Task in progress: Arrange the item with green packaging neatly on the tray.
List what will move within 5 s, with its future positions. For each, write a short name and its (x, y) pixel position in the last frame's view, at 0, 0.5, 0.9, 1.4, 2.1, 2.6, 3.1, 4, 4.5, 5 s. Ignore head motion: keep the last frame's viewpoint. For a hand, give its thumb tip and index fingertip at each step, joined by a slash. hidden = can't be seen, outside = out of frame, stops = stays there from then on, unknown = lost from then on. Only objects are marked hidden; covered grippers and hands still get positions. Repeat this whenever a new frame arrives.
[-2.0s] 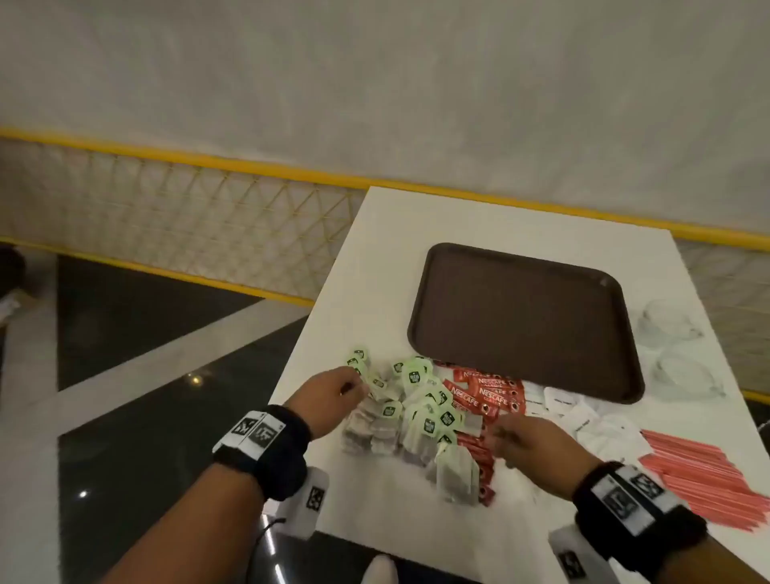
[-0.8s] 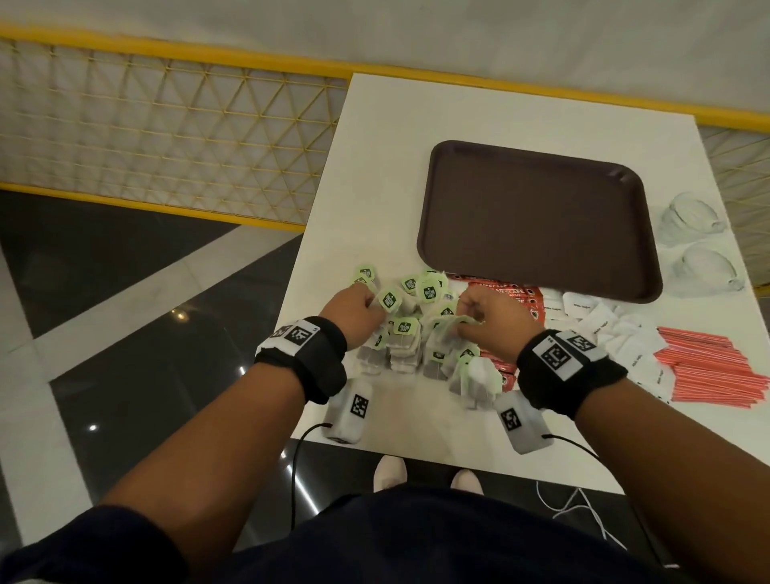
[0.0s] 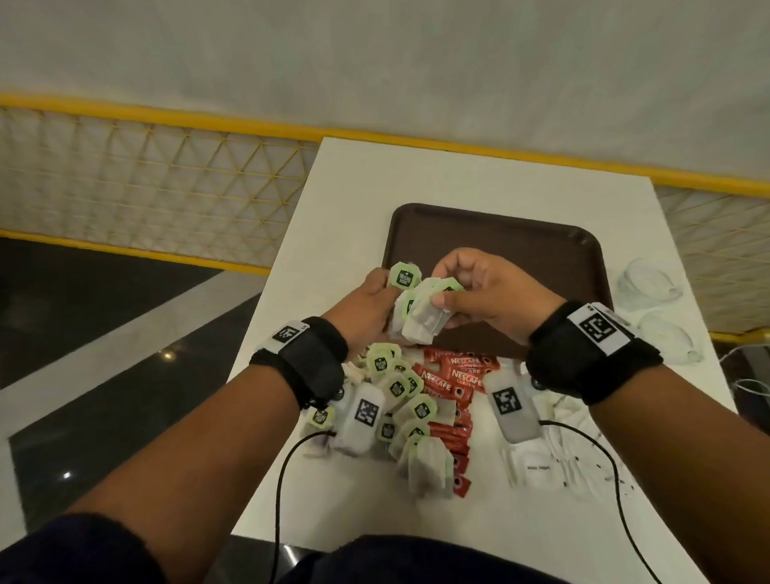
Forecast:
green-tagged tea bag: (430, 308) (429, 240) (420, 218) (417, 209) (412, 197) stops
green-tagged tea bag: hidden hidden hidden (388, 223) (400, 215) (409, 215) (408, 203) stops
green-tagged tea bag: hidden hidden hidden hidden (384, 221) (382, 227) (390, 220) (406, 221) (408, 214) (408, 214)
green-tagged tea bag: hidden hidden hidden hidden hidden hidden hidden (384, 228) (406, 230) (406, 225)
green-tagged tea bag: (403, 282) (406, 225) (392, 211) (369, 212) (375, 206) (367, 211) (370, 205) (366, 214) (366, 225) (386, 221)
left hand: (402, 290)/(407, 288) (431, 243)/(426, 226) (417, 224)/(409, 214) (391, 218)/(387, 214) (396, 216)/(393, 207) (384, 217)/(383, 211) (391, 211)/(386, 207) (383, 223)/(377, 213) (366, 215)/(375, 219) (388, 225)/(389, 220)
right hand: (436, 300)/(436, 283) (427, 234)/(425, 219) (425, 225)/(427, 226) (422, 213)/(425, 213) (406, 221)/(406, 223) (415, 216)/(419, 220) (398, 222)/(402, 225) (404, 214)/(407, 225) (412, 226)/(416, 227) (394, 222)/(396, 229)

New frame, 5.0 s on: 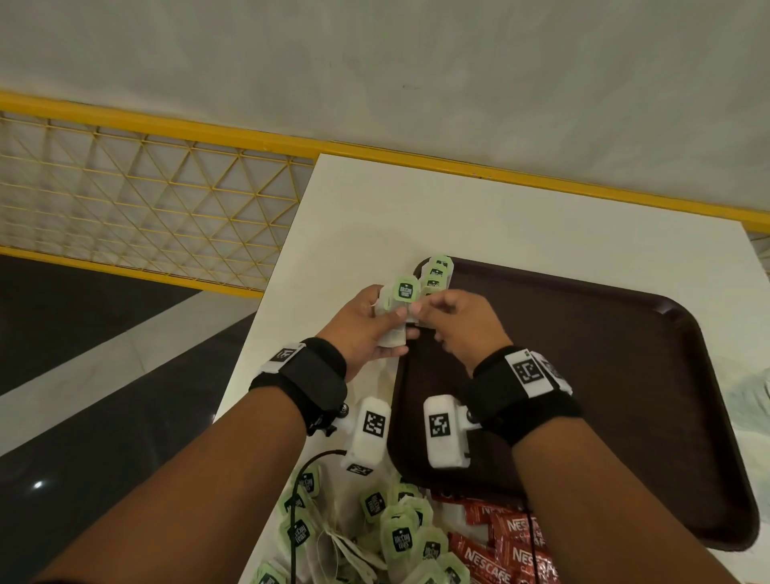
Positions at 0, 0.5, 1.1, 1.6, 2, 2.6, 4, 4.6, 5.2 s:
green-tagged tea bag: (404, 297) (428, 311) (428, 307) (429, 305) (429, 305) (429, 305) hidden hidden hidden
green-tagged tea bag: hidden (386, 313) (420, 316) (427, 330) (428, 324) (428, 315) hidden hidden hidden
green-tagged tea bag: hidden hidden (396, 332) (395, 324) (417, 337) (427, 345) (424, 349) hidden hidden
green-tagged tea bag: hidden hidden hidden (376, 315) (394, 327) (399, 335) (425, 353) stops
green-tagged tea bag: hidden hidden hidden hidden hidden hidden (346, 547) (372, 490) (414, 408)
green-tagged tea bag: hidden hidden hidden hidden hidden hidden (304, 491) (305, 456) (375, 395)
left hand: (408, 307)/(408, 295) (383, 310)/(392, 295) (411, 321)/(406, 309) (387, 321)/(390, 310) (403, 329)/(405, 324) (380, 329)/(388, 325) (308, 527)/(294, 473) (318, 457)/(311, 457) (406, 417)/(394, 387)
right hand: (416, 302)/(418, 310) (431, 314)/(441, 318) (427, 321)/(432, 322) (433, 329)/(446, 329) (421, 338)/(425, 340) (430, 337)/(444, 341) (341, 567)/(363, 542) (384, 492)/(392, 488) (423, 414)/(421, 408)

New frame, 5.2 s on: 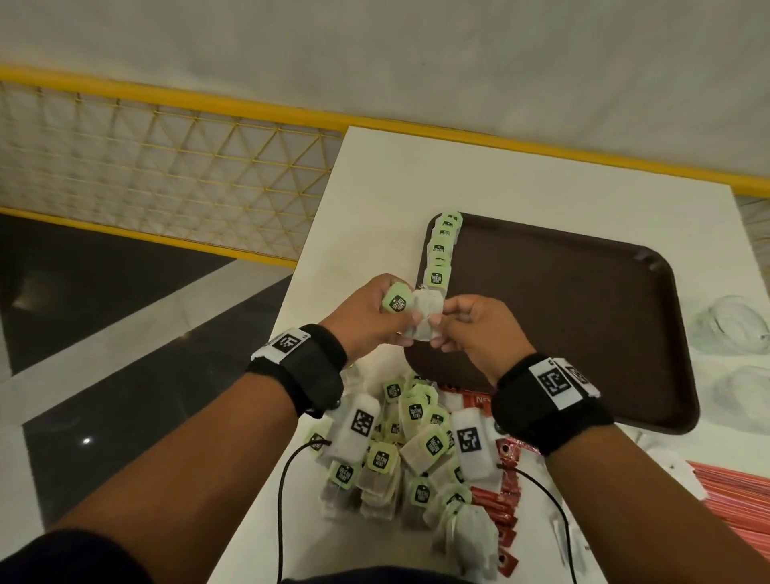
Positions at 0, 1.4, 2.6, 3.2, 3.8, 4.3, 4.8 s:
green-tagged tea bag: (426, 313) (440, 295) (433, 292) hidden hidden (435, 280) (435, 280)
green-tagged tea bag: hidden hidden (398, 288) (428, 288) (427, 293) (433, 301) (432, 297)
green-tagged tea bag: (397, 302) (402, 290) (372, 288) (380, 288) (400, 290) (392, 297) (393, 302)
left hand: (420, 317)/(412, 298) (429, 302)/(416, 282) (395, 293)/(384, 277) (400, 291)/(391, 279) (424, 296)/(414, 284) (409, 300)/(401, 288) (394, 307)/(396, 292)
right hand: (433, 317)/(431, 316) (449, 292)/(453, 289) (442, 290)/(446, 289) (430, 286)/(437, 290) (422, 297)/(436, 288) (439, 303)/(446, 301) (437, 296)/(446, 297)

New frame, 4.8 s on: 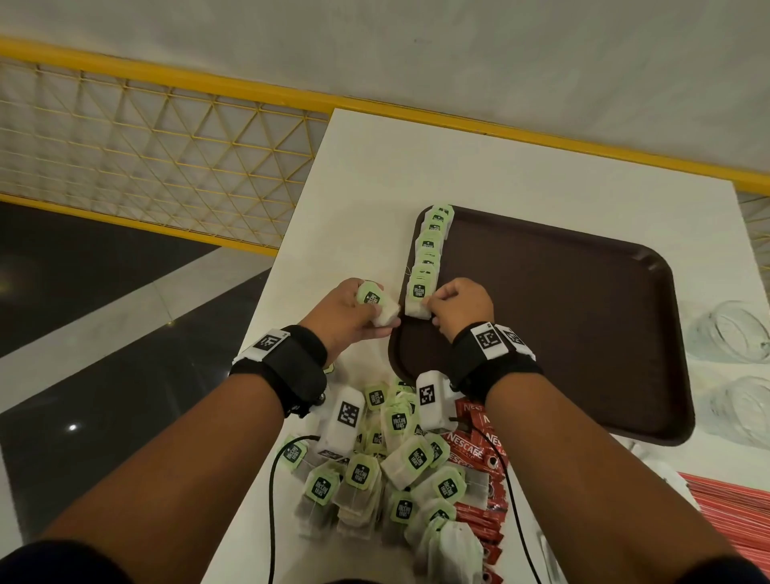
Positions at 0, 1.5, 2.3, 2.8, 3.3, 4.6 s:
green-tagged tea bag: (377, 302) (420, 309) (421, 296) hidden hidden hidden
green-tagged tea bag: hidden (374, 304) (417, 318) (424, 283) stops
green-tagged tea bag: hidden hidden hidden hidden (401, 402) (409, 331)
green-tagged tea bag: hidden hidden (324, 369) (324, 369) (324, 378) (373, 307)
left hand: (377, 310)/(380, 292) (376, 301)/(375, 313) (363, 306)/(363, 306) (321, 360)/(308, 332) (331, 382)/(315, 360) (402, 338)/(389, 308)
right hand: (424, 297)/(433, 298) (421, 305)/(430, 308) (419, 318)/(433, 325) (422, 414)/(418, 390) (414, 437)/(416, 416) (418, 325)/(427, 315)

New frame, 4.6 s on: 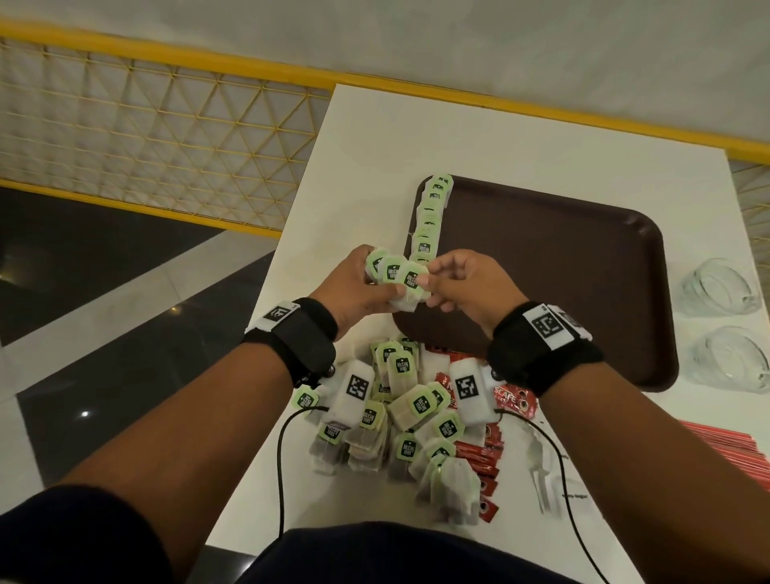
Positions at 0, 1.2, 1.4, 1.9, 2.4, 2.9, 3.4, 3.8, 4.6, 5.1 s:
green-tagged tea bag: (391, 273) (369, 288) (369, 288) (396, 287) (414, 292) hidden hidden hidden hidden hidden
green-tagged tea bag: (377, 264) (354, 277) (354, 278) (376, 275) (376, 283) (404, 293) (418, 306) (419, 304) (419, 304) hidden
green-tagged tea bag: hidden hidden hidden hidden hidden hidden (402, 371) (401, 369) (414, 355) (423, 316)
green-tagged tea bag: hidden hidden hidden hidden hidden hidden hidden (385, 356) (403, 342) (408, 307)
green-tagged tea bag: hidden hidden hidden hidden hidden hidden hidden hidden (377, 338) (395, 296)
left hand: (404, 292)/(391, 266) (379, 287)/(368, 278) (379, 289)/(368, 279) (392, 291)/(386, 276) (376, 282)/(380, 285) (401, 294)/(395, 287) (370, 308)/(368, 306) (362, 354)/(376, 328) (371, 339)/(369, 329) (405, 310)/(402, 296)
right hand: (419, 279)/(427, 272) (428, 279)/(433, 279) (424, 282)/(432, 277) (406, 283)/(409, 284) (422, 287)/(429, 288) (411, 298)/(414, 297) (423, 309)/(437, 303) (396, 375)/(391, 333) (414, 349)/(418, 345) (423, 314)/(430, 303)

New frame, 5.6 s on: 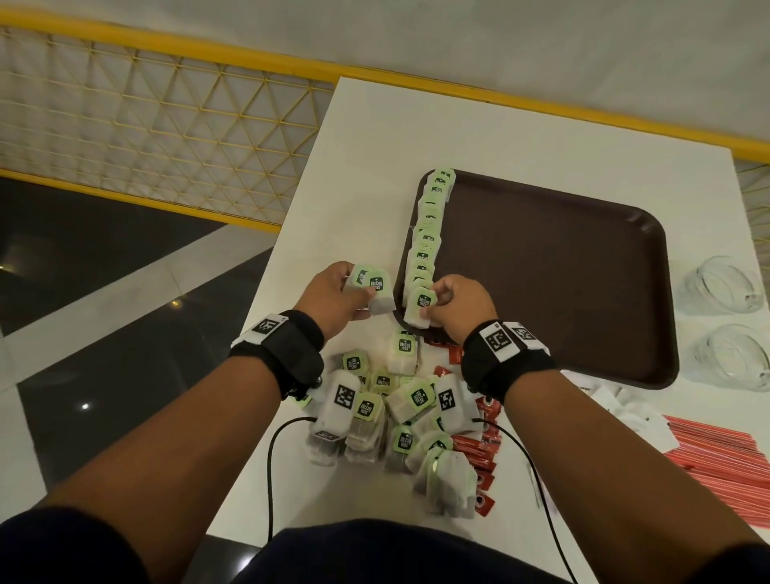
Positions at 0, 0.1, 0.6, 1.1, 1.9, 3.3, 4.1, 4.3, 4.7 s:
green-tagged tea bag: (379, 290) (378, 290) (399, 300) (417, 305) stops
green-tagged tea bag: (361, 279) (359, 280) (378, 285) (376, 281) (397, 273) (463, 182) stops
left hand: (372, 289)/(367, 279) (370, 290)/(364, 280) (392, 299)/(385, 287) (378, 276)/(380, 283) (398, 271)/(394, 267) (405, 243)/(405, 234) (366, 326)/(359, 323) (357, 369)/(350, 345) (347, 374)/(344, 352)
right hand: (420, 311)/(428, 297) (417, 312)/(425, 298) (402, 303)/(409, 296) (421, 309)/(429, 306) (427, 280)/(432, 287) (466, 187)/(470, 191) (421, 374)/(435, 362) (417, 402)/(433, 373) (420, 394)/(421, 385)

